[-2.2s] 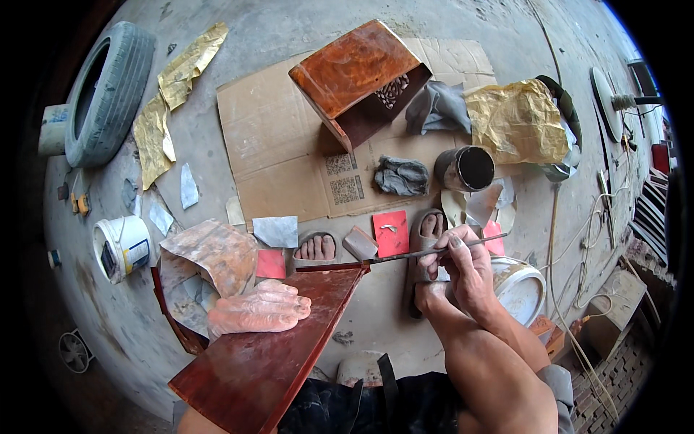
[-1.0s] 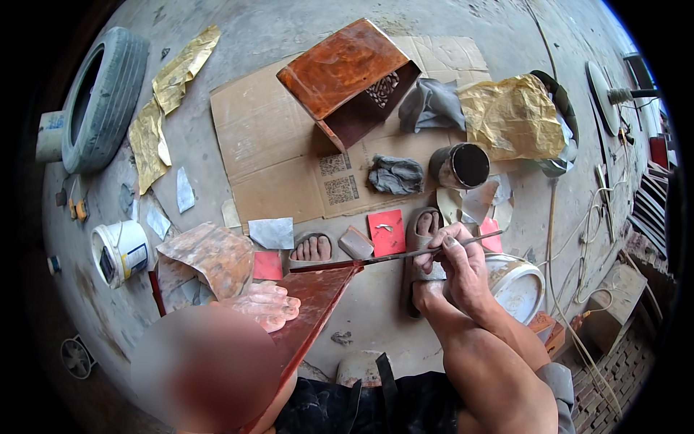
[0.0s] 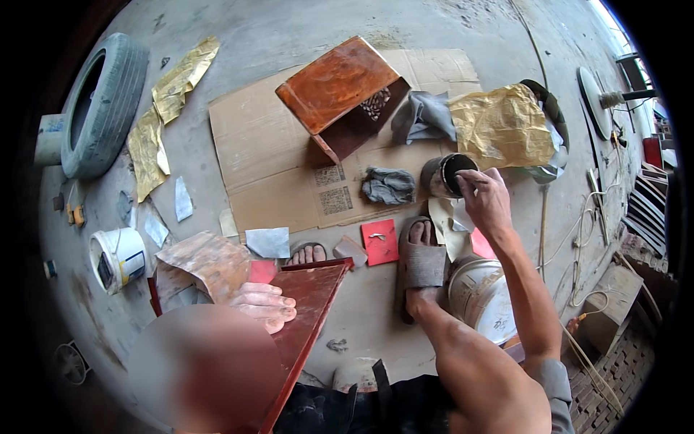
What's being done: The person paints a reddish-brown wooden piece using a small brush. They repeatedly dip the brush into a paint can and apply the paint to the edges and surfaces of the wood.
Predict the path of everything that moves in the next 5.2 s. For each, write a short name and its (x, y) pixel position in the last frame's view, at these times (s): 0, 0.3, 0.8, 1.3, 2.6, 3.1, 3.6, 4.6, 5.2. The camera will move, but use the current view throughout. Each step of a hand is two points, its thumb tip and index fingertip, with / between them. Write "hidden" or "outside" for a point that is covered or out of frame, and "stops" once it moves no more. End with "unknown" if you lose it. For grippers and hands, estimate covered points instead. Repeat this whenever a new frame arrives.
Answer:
reddish-brown wooden panel: (273, 339) (256, 347) hidden hidden (262, 346) stops
small thin paintbrush: (477, 178) (491, 179) (507, 208) (516, 221) (423, 258) stops
right hand: (461, 180)/(461, 176) (480, 175)/(479, 181) (518, 201)/(506, 206) (529, 217)/(517, 219) (443, 248)/(427, 253) (443, 245)/(425, 251) stops

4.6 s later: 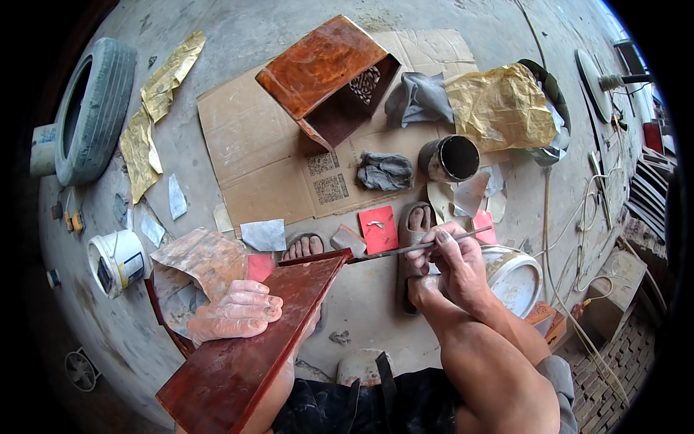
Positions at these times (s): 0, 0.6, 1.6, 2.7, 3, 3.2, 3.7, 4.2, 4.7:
reddish-brown wooden panel: (254, 342) (254, 342) hidden (329, 324) (340, 336) (341, 341) (343, 340) (236, 331) (116, 245)
small thin paintbrush: (421, 246) (422, 242) (421, 244) (435, 228) (412, 227) (402, 234) (401, 230) (438, 210) (437, 211)
right hand: (444, 231)/(425, 239) (445, 228)/(427, 237) (446, 230)/(428, 238) (461, 220)/(444, 220) (436, 219)/(418, 222) (421, 224)/(405, 231) (419, 223)/(405, 227) (463, 205)/(449, 208) (460, 205)/(445, 207)

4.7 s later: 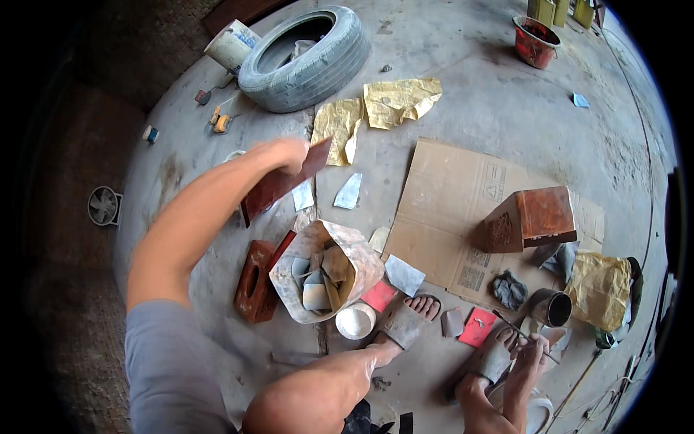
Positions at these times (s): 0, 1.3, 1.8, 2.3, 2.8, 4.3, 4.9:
reddish-brown wooden panel: (284, 182) (291, 213) (309, 206) (302, 228) stops
small thin paintbrush: (526, 336) (567, 352) (562, 326) (556, 326) (556, 321) (573, 399) hidden
small dark paint can: (551, 307) (551, 307) (551, 307) (551, 307) (548, 308) (578, 381) (575, 385)
left hand: (292, 174)/(300, 157) (323, 193)/(320, 192) (347, 178)/(332, 178) (412, 347)/(425, 335) (419, 350)/(430, 338) (421, 360)/(431, 355) unknown
right hand: (542, 340)/(532, 337) (573, 355)/(568, 348) (563, 325)/(561, 321) (530, 329)/(572, 317) (533, 317)/(566, 302) (573, 382)/(581, 386) (508, 405)/(521, 397)

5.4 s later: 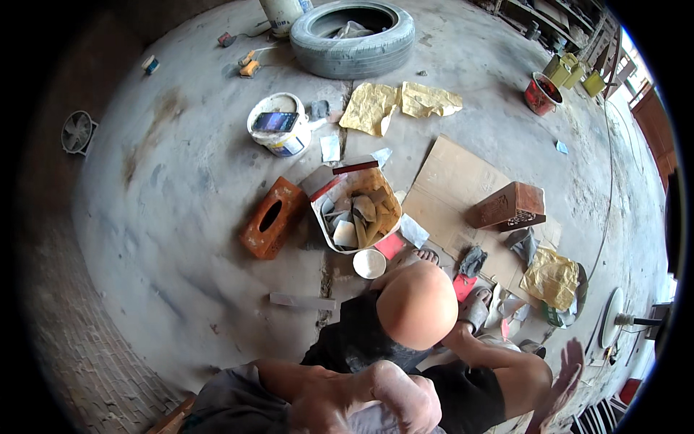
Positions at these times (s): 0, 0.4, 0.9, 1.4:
left hand: outside outside (429, 325)/(439, 310) (423, 294)/(438, 293)
right hand: (568, 362)/(576, 348) (541, 369)/(537, 358) (505, 413)/(507, 398) (533, 397)/(518, 391)

